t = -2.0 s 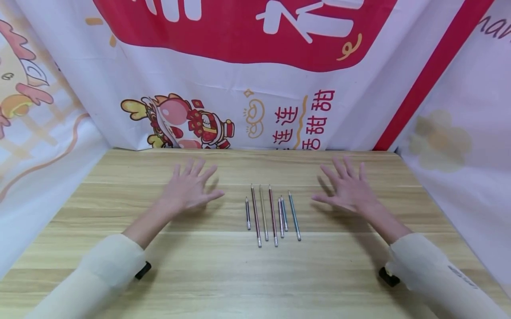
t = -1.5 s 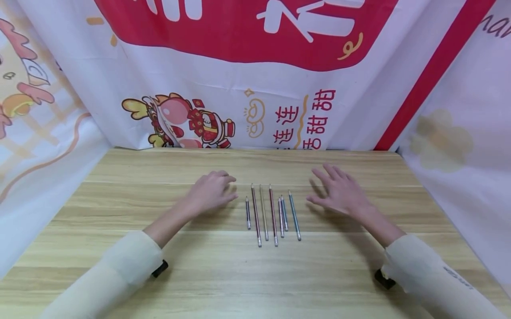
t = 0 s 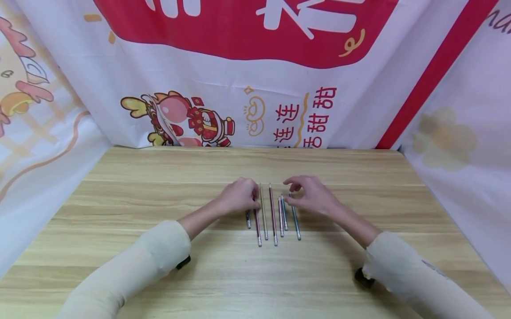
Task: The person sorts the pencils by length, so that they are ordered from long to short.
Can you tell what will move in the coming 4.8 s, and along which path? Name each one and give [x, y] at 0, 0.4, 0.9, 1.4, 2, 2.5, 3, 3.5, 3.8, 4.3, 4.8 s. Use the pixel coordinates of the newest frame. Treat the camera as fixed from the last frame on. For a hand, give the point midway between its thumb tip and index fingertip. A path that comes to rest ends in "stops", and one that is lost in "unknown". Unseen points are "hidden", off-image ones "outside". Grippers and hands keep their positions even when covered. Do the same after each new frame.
long red striped pencil: [256, 215] [256, 215] [255, 214] [255, 214] [254, 215] [251, 213] [250, 208] [239, 207] [232, 208] [221, 207] [208, 205]
left hand: [255, 204] [254, 204] [252, 202] [253, 202] [254, 200] [255, 200] [253, 195] [243, 194] [238, 193] [226, 193] [212, 191]
right hand: [280, 191] [273, 192] [271, 193] [272, 192] [272, 192] [273, 192] [272, 195] [267, 197] [267, 199] [266, 201] [265, 203]

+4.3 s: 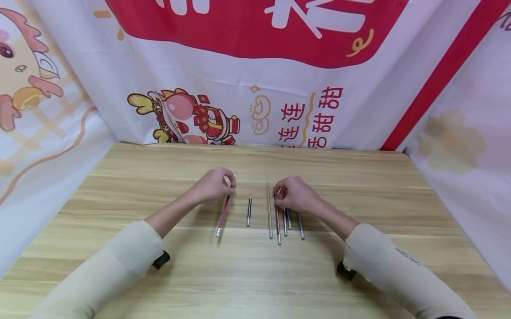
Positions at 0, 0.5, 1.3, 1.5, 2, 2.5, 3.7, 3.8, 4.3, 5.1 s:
long red striped pencil: [226, 205] [212, 203] [200, 201] [197, 201] [194, 201] [189, 202] [184, 203] stops
long red striped pencil: [277, 214] [277, 214] [277, 214] [278, 213] [278, 213] [277, 208] [264, 207] [262, 206] [257, 205] [244, 205]
left hand: [231, 191] [216, 189] [203, 188] [202, 188] [198, 188] [193, 189] [189, 189] stops
right hand: [270, 200] [269, 202] [268, 202] [270, 202] [269, 202] [269, 195] [254, 193] [253, 192] [249, 191] [237, 190]

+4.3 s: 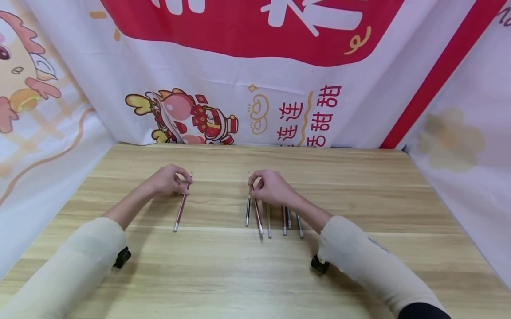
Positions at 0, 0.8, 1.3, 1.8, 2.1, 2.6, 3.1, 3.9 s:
long red striped pencil: [255, 205] [243, 205] [236, 204] [226, 204] [220, 204] [218, 203] [215, 203] [206, 203]
right hand: [247, 191] [236, 190] [228, 191] [219, 190] [214, 190] [211, 190] [207, 191] [200, 189]

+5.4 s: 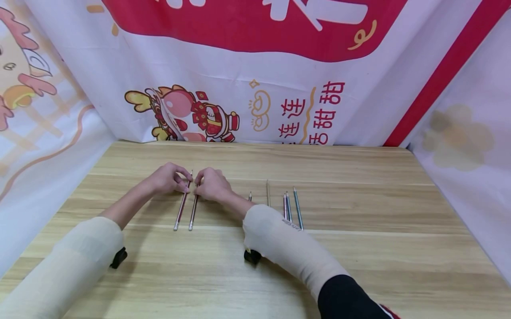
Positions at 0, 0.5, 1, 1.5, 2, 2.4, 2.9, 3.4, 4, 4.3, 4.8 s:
left hand: [187, 186] [187, 186] [187, 186] [188, 186] [188, 186] [188, 185] [189, 184] [206, 182] [237, 187] [247, 191] [259, 194]
right hand: [192, 189] [192, 189] [194, 188] [204, 179] [218, 181] [226, 182] [239, 181] [252, 184] [267, 187] [273, 188] [278, 188]

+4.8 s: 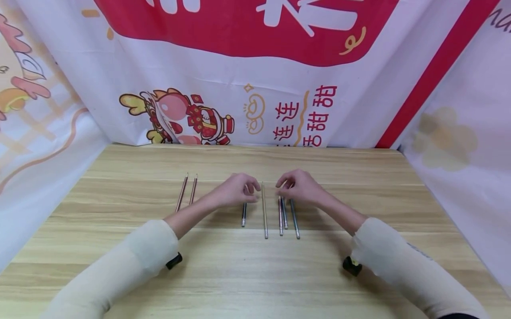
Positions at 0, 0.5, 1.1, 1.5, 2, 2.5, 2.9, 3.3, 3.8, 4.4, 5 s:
yellow pencil: [264, 211] [264, 211] [264, 211] [264, 209] [263, 209] [262, 208] [261, 209] [260, 207] [249, 203] [238, 201] [229, 198]
left hand: [255, 196] [260, 197] [264, 200] [266, 201] [264, 200] [261, 199] [262, 200] [262, 197] [254, 190] [242, 187] [232, 184]
right hand: [273, 190] [281, 192] [286, 196] [286, 199] stops

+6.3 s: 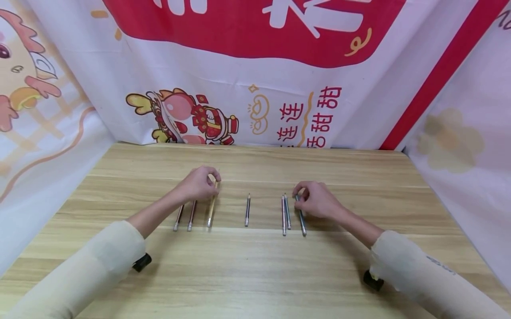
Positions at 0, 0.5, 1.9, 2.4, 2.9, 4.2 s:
teal striped pencil: [300, 212] [299, 210] [292, 207] [286, 206] [281, 204] [257, 204]
right hand: [291, 200] [290, 197] [284, 193] [279, 191] [273, 189] [249, 191]

